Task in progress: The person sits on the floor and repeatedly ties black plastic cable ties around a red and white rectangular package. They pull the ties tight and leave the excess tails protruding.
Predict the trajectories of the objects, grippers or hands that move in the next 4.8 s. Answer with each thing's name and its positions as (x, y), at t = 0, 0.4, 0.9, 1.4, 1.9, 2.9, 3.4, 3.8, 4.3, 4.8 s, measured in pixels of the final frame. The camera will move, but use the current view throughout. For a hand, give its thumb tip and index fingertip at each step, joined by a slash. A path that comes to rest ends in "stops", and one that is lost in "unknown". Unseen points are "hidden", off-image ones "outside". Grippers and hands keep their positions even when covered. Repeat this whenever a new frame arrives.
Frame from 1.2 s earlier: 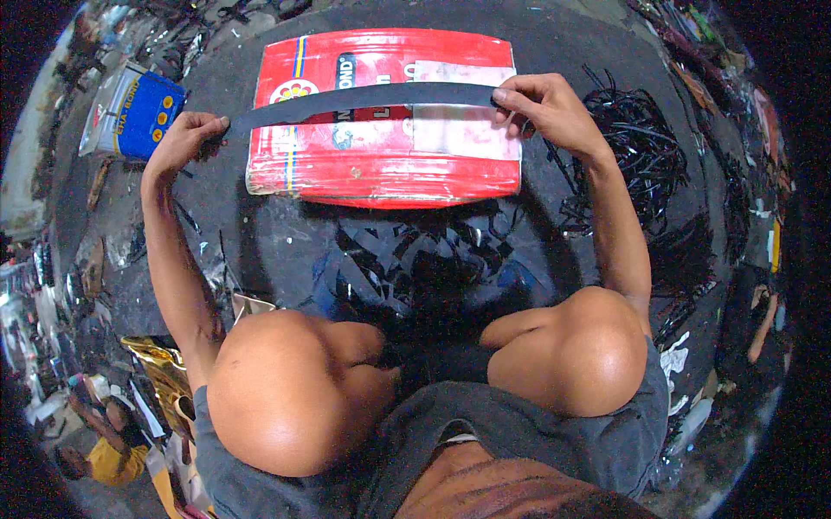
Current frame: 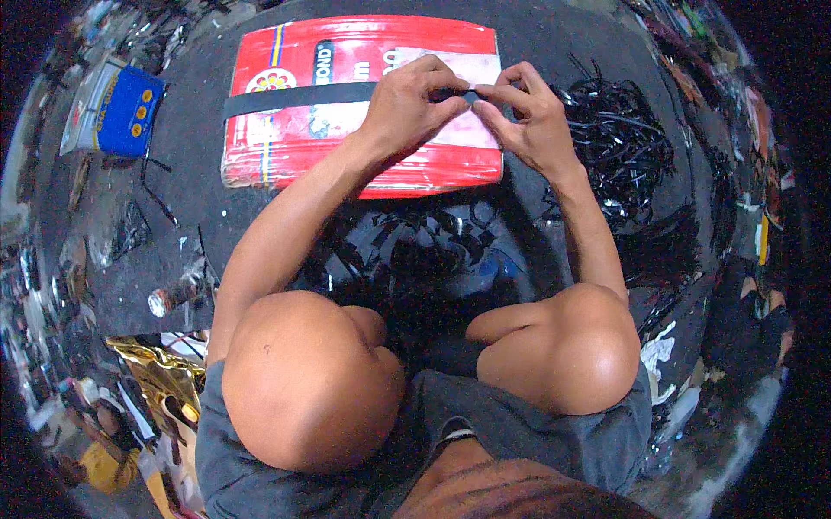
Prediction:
flat black strip: (353, 92) (352, 92) (355, 92) (362, 97) (371, 97) (468, 94) (503, 129) (522, 126) hidden hidden
left hand: (463, 100)/(463, 87) (464, 100)/(463, 89) (465, 94)/(458, 88) (478, 93)/(478, 90) (494, 93)/(488, 90) (489, 94)/(488, 91) (484, 106)/(495, 96) (496, 110)/(517, 101) (495, 110)/(517, 102) (495, 123)/(527, 109)
right hand: (485, 108)/(487, 93) (485, 107)/(488, 90) (481, 96)/(488, 88) (494, 85)/(499, 101) (509, 54)/(507, 66) (504, 83)/(500, 87) (512, 123)/(518, 126) (530, 133)/(538, 135) (534, 141)/(540, 126) (484, 172)/(487, 166)

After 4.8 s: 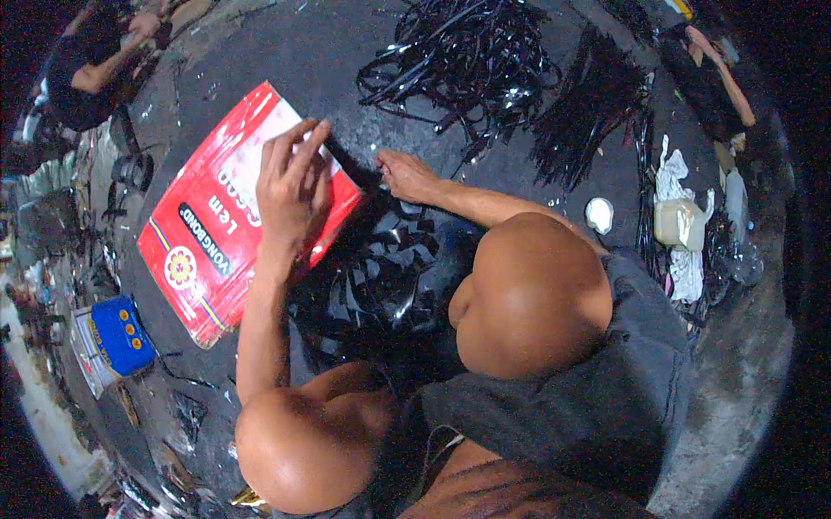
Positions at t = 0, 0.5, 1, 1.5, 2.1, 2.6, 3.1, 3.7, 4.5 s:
flat black strip: hidden hidden (402, 201) (424, 170) (314, 231) (215, 237) (226, 233) (225, 242) (216, 241)
left hand: (317, 157)/(322, 124) (361, 206)/(360, 179) (358, 214)/(356, 180) (393, 303)/(410, 315) (303, 236)/(284, 209) (150, 311)/(159, 312) (182, 237)/(152, 220) (290, 166)/(284, 160) (286, 166)/(282, 161)
right hand: (383, 172)/(381, 165) (388, 184)/(371, 165) (434, 200)/(436, 185) (509, 6)/(484, 9) (299, 256)/(289, 236) (307, 149)/(322, 148) (282, 158)/(275, 141) (299, 153)/(299, 141) (302, 159)/(298, 146)

